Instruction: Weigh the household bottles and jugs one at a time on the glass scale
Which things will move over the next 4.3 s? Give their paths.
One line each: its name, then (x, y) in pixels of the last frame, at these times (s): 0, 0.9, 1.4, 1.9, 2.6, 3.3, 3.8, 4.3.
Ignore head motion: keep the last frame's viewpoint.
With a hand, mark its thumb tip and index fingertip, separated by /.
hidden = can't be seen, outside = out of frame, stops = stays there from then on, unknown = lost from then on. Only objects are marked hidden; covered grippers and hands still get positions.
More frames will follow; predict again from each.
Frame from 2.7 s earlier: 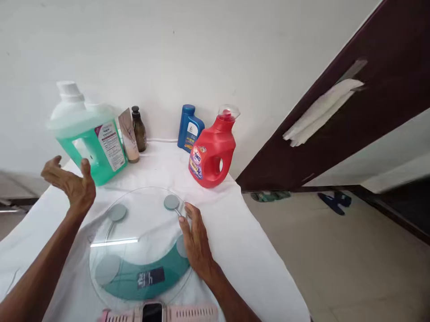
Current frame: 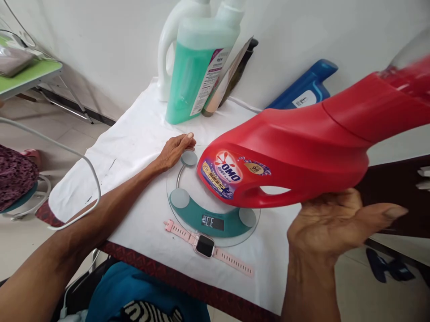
red OMO detergent jug: (292, 157) (290, 148) (290, 148) (298, 152) (280, 100) (165, 93) (161, 87) (161, 87)
blue motor oil bottle: (306, 92) (306, 92) (306, 92) (306, 92) (306, 92) (306, 92) (306, 92) (298, 100)
left hand: (195, 131)/(194, 147) (199, 133)/(197, 147) (200, 134)/(197, 147) (196, 140)/(193, 148) (174, 157)/(174, 166) (184, 163)/(177, 165) (182, 157)/(178, 157) (182, 155)/(178, 159)
right hand: (404, 200)/(311, 189) (298, 193)/(269, 211) (296, 192)/(268, 210) (424, 187)/(316, 195) unknown

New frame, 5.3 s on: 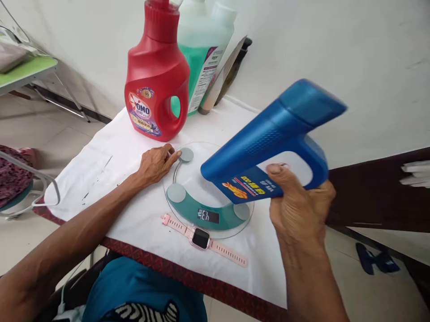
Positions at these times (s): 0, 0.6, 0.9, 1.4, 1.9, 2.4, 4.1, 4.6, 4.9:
blue motor oil bottle: (269, 152) (252, 153) (254, 147) (254, 147) (254, 147) (251, 158) (119, 120) (118, 107) (118, 107)
gold squeeze tube: (222, 78) (222, 78) (222, 78) (222, 78) (222, 78) (222, 78) (222, 78) (218, 79) (227, 70)
left hand: (179, 151)/(172, 156) (180, 151)/(172, 156) (180, 151)/(172, 157) (181, 153)/(173, 158) (180, 153)/(173, 158) (180, 158)/(173, 157) (179, 167)/(175, 164) stops
right hand: (265, 162)/(283, 163) (330, 195)/(276, 177) (312, 195)/(278, 195) (292, 190)/(270, 192) (300, 191)/(273, 193) (242, 172)/(253, 169) (137, 131)/(151, 113) (209, 88)/(220, 89) (212, 82)/(218, 84)

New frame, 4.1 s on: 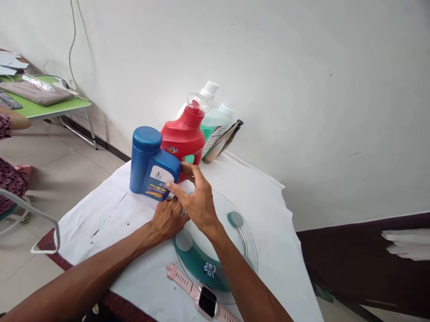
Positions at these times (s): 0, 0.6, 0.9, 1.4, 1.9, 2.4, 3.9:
blue motor oil bottle: (153, 167) (154, 158) stops
gold squeeze tube: (220, 143) (222, 141) (228, 136) (276, 161) (282, 208) (282, 205) (277, 207)
left hand: (187, 210)/(183, 206) (189, 210)/(184, 198) (189, 210)/(185, 199) (190, 209)/(182, 201) (189, 205)/(181, 197) stops
right hand: (169, 180)/(179, 166) (216, 147)/(224, 148) (217, 142)/(222, 144) (247, 170)/(247, 172) (247, 220)/(244, 227) (294, 253)/(264, 237) (236, 227)/(238, 220)

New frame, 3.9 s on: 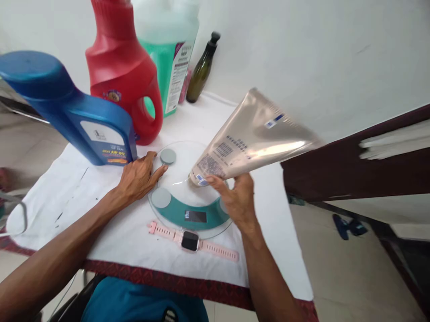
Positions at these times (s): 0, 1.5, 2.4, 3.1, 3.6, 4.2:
gold squeeze tube: (250, 139) (267, 83) (262, 84) stops
dark olive pump bottle: (201, 72) (201, 72) (222, 85) (218, 163) (219, 115) (222, 53)
left hand: (164, 166)/(155, 157) (166, 160)/(160, 150) (164, 168)/(158, 161) (163, 167)/(155, 160) stops
right hand: (206, 174)/(213, 166) (242, 92)/(267, 84) (223, 67)/(224, 66) (211, 157)/(213, 146) unknown

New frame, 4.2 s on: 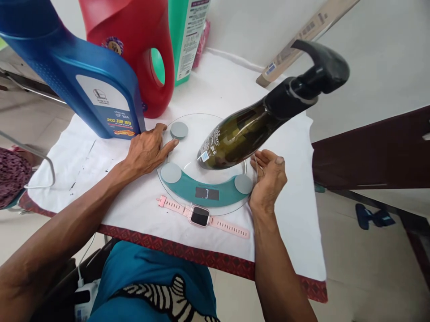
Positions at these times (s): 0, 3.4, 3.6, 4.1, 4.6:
clear jug of green detergent: (187, 36) (187, 36) (195, 4) (221, 53) outside
right hand: (284, 157)/(261, 152) outside/(145, 13) outside/(154, 12) outside/(231, 15) unknown

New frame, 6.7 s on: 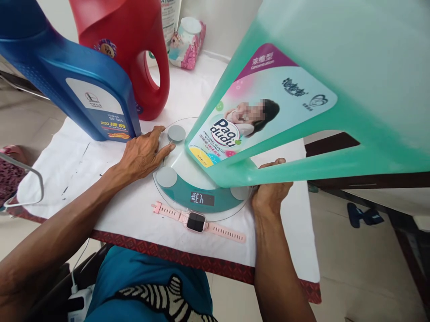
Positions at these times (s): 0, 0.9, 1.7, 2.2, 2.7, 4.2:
red OMO detergent jug: (124, 45) (124, 45) (124, 45) (124, 45) (124, 45) (318, 62)
clear jug of green detergent: (309, 98) hidden outside outside outside outside

